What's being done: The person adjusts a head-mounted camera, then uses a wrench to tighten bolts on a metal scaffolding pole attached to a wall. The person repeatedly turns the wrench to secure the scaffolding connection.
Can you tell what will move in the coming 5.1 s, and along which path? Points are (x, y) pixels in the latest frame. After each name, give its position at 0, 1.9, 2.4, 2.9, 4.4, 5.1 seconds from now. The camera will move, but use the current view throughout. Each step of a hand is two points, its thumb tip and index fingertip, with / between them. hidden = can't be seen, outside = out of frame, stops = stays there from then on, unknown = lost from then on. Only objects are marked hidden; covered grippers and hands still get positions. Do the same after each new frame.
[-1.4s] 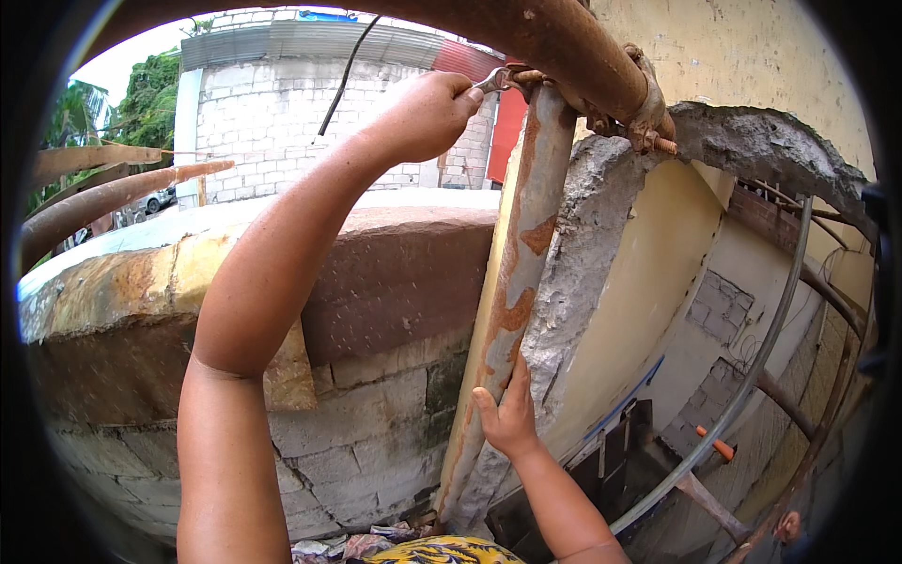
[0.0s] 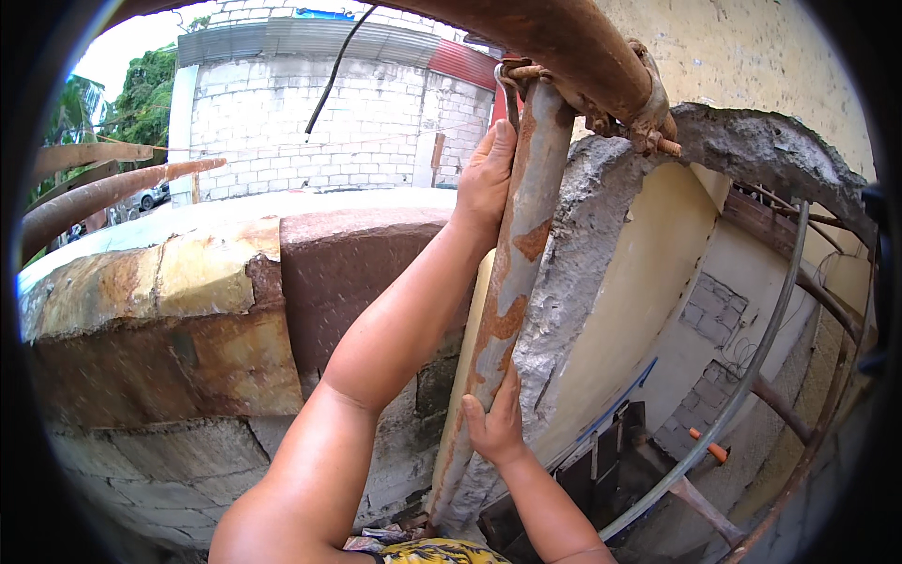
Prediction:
metal combination wrench: (510, 113) hidden (440, 105) (430, 117) (500, 129) (446, 107)
right hand: (463, 401)/(510, 358) outside outside (555, 472)/(567, 411) (479, 342)/(499, 311) (484, 341)/(499, 316)

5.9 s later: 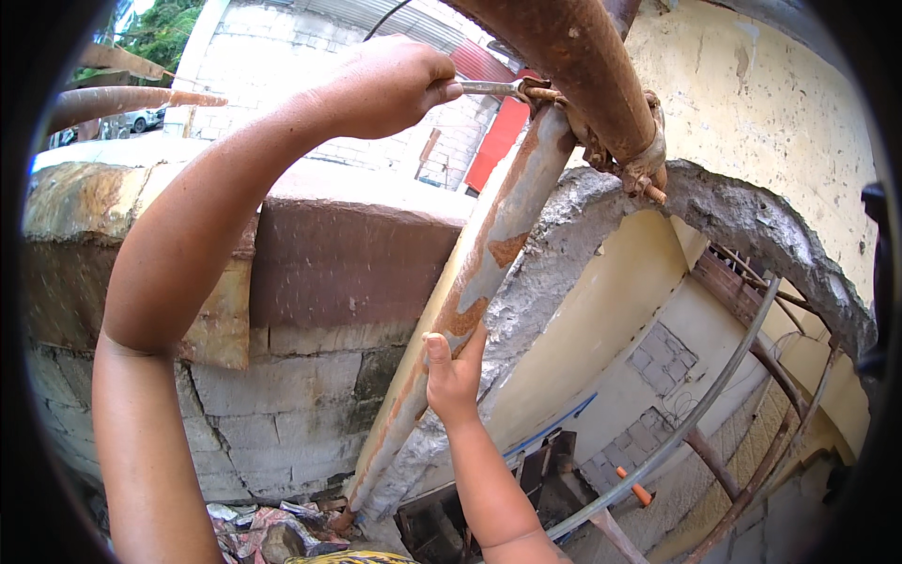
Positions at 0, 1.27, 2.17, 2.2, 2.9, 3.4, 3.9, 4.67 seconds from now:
metal combination wrench: (472, 87) (468, 129) (466, 78) (470, 80) (457, 98) (440, 146) (466, 127) (411, 379)
left hand: (459, 90)/(433, 100) (451, 142)/(437, 155) (456, 68)/(435, 66) (455, 69)/(433, 67) (446, 103)/(415, 125) (444, 126)/(446, 163) (455, 138)/(439, 156) (428, 418)/(436, 403)
right hand: (435, 337)/(459, 310) (428, 334)/(454, 303) (435, 342)/(458, 310) (435, 342)/(457, 309) (434, 344)/(456, 308) (433, 344)/(460, 308) (435, 344)/(460, 309) (395, 435)/(412, 382)

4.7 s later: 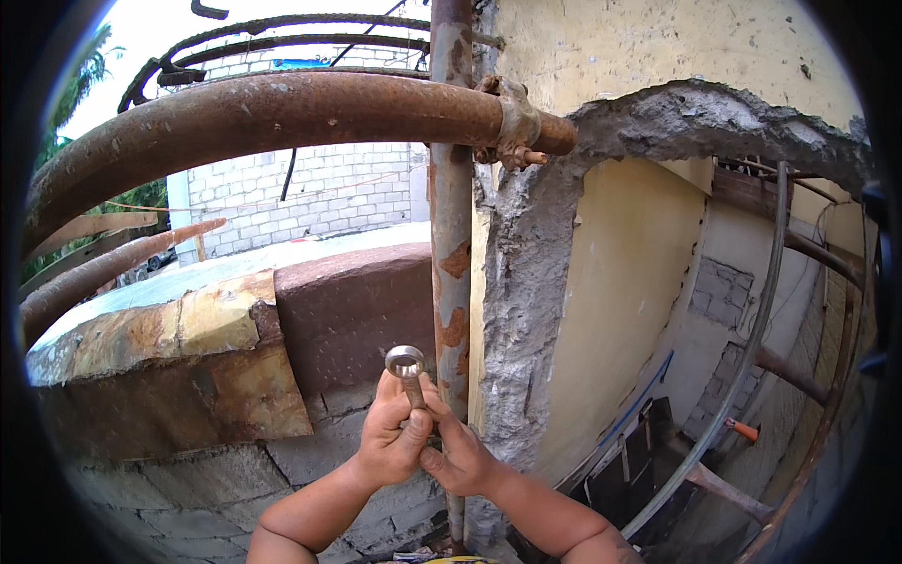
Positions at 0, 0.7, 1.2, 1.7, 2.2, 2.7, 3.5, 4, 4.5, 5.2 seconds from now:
metal combination wrench: (414, 395) (511, 452) (500, 400) (681, 242) (658, 125) (689, 198) (620, 291) (534, 390) (488, 374) (408, 344)
left hand: (427, 420)/(440, 408) (468, 215)/(443, 206) (487, 210)/(454, 178) (467, 216)/(446, 206) (470, 217)/(448, 208) (478, 214)/(452, 201) (481, 209)/(452, 198) (419, 96)/(432, 103) (441, 110)/(437, 107) (408, 340)/(434, 329)
right hand: (420, 446)/(424, 399) (499, 468)/(491, 469) (486, 424)/(473, 422) (646, 225)/(617, 215) (624, 117)/(596, 117) (648, 176)/(625, 177) (581, 287)/(553, 289) (517, 413)/(506, 427) (393, 7)/(402, 2) (423, 404)/(443, 399)

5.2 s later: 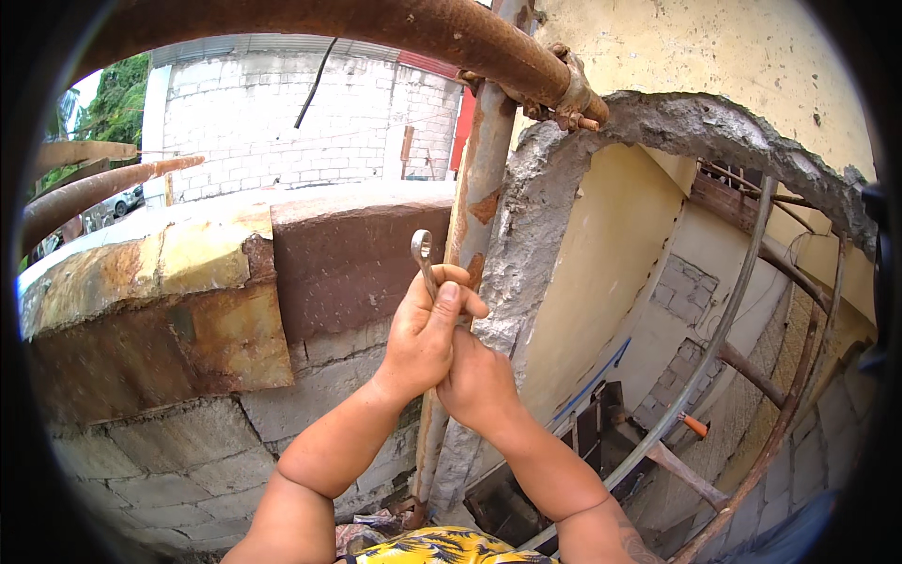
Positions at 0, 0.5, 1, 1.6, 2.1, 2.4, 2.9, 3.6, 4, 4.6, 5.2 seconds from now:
metal combination wrench: (431, 286) (411, 77) (451, 74) (450, 76) (428, 77) (424, 92) (452, 103) (450, 112) (439, 119) (416, 98) (432, 71)
left hand: (444, 279)/(464, 272) (423, 86)/(407, 109) (449, 78)/(427, 73) (447, 72)/(428, 73) (425, 76)/(413, 78) (425, 87)/(416, 120) (449, 103)/(472, 126) (458, 124)/(443, 136) (452, 130)/(435, 130) (415, 109)/(396, 121) (431, 72)/(406, 78)
right hand: (435, 351)/(454, 347) (654, 58)/(621, 55) (603, 59)/(585, 79) (604, 61)/(581, 76) (590, 62)/(571, 73) (587, 58)/(569, 72) (601, 57)/(577, 71) (596, 59)/(575, 71) (591, 61)/(570, 72) (578, 60)/(560, 63) (589, 60)/(568, 68)

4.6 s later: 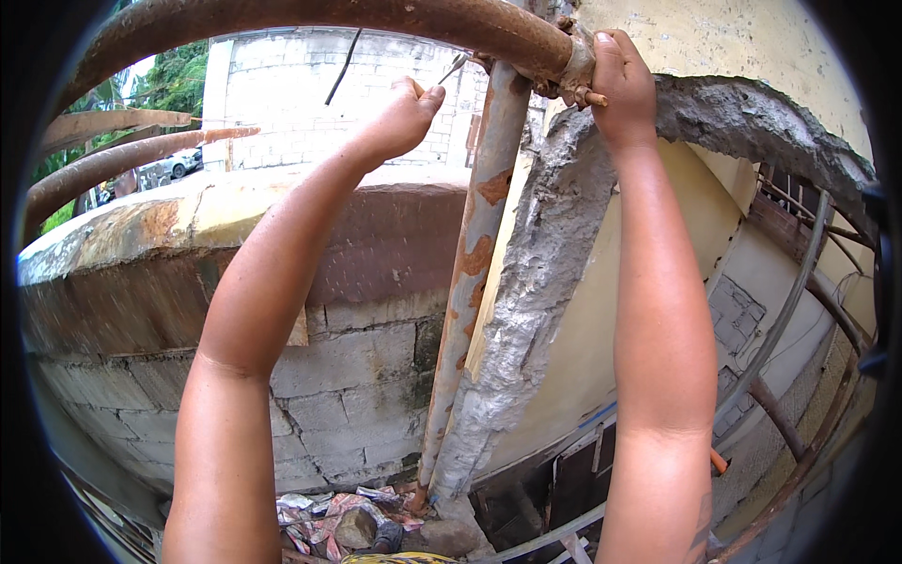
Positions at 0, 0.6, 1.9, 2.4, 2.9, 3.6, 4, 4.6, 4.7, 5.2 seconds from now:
metal combination wrench: (444, 78) (457, 51) (449, 119) (434, 92) (421, 66) (465, 45) (459, 48) (459, 56) (447, 63) (453, 107)
left hand: (439, 88)/(425, 100) (453, 51)/(432, 58) (458, 123)/(464, 129) (446, 93)/(428, 115) (413, 67)/(395, 84) (454, 33)/(426, 33) (450, 32)/(427, 23) (448, 54)/(407, 69) (442, 58)/(413, 83) (435, 96)/(467, 118)
right hand: (602, 37)/(588, 43) (614, 38)/(595, 48) (621, 39)/(598, 49) stops

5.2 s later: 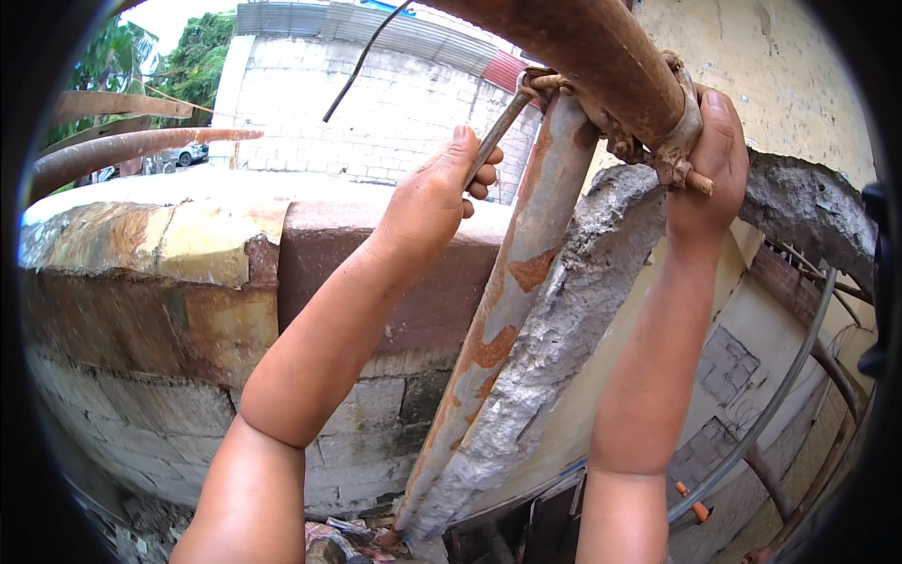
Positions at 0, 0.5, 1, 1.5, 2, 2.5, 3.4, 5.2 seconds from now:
metal combination wrench: (486, 147) (484, 162) (538, 104) (544, 97) (543, 100) (536, 117) (474, 74) (506, 159)
left hand: (466, 130)/(501, 163) (487, 139)/(484, 200) (554, 195)/(577, 208) (604, 166)/(608, 158) (578, 143)/(593, 146) (570, 144)/(593, 156) (458, 75)/(432, 71) (489, 144)/(510, 203)
right hand: (722, 95)/(684, 98) (705, 112)/(710, 82) (730, 97)/(688, 104) (730, 102)/(686, 101) (723, 99)/(685, 99) (718, 100)/(681, 97) (710, 96)/(677, 96) (711, 111)/(698, 90)

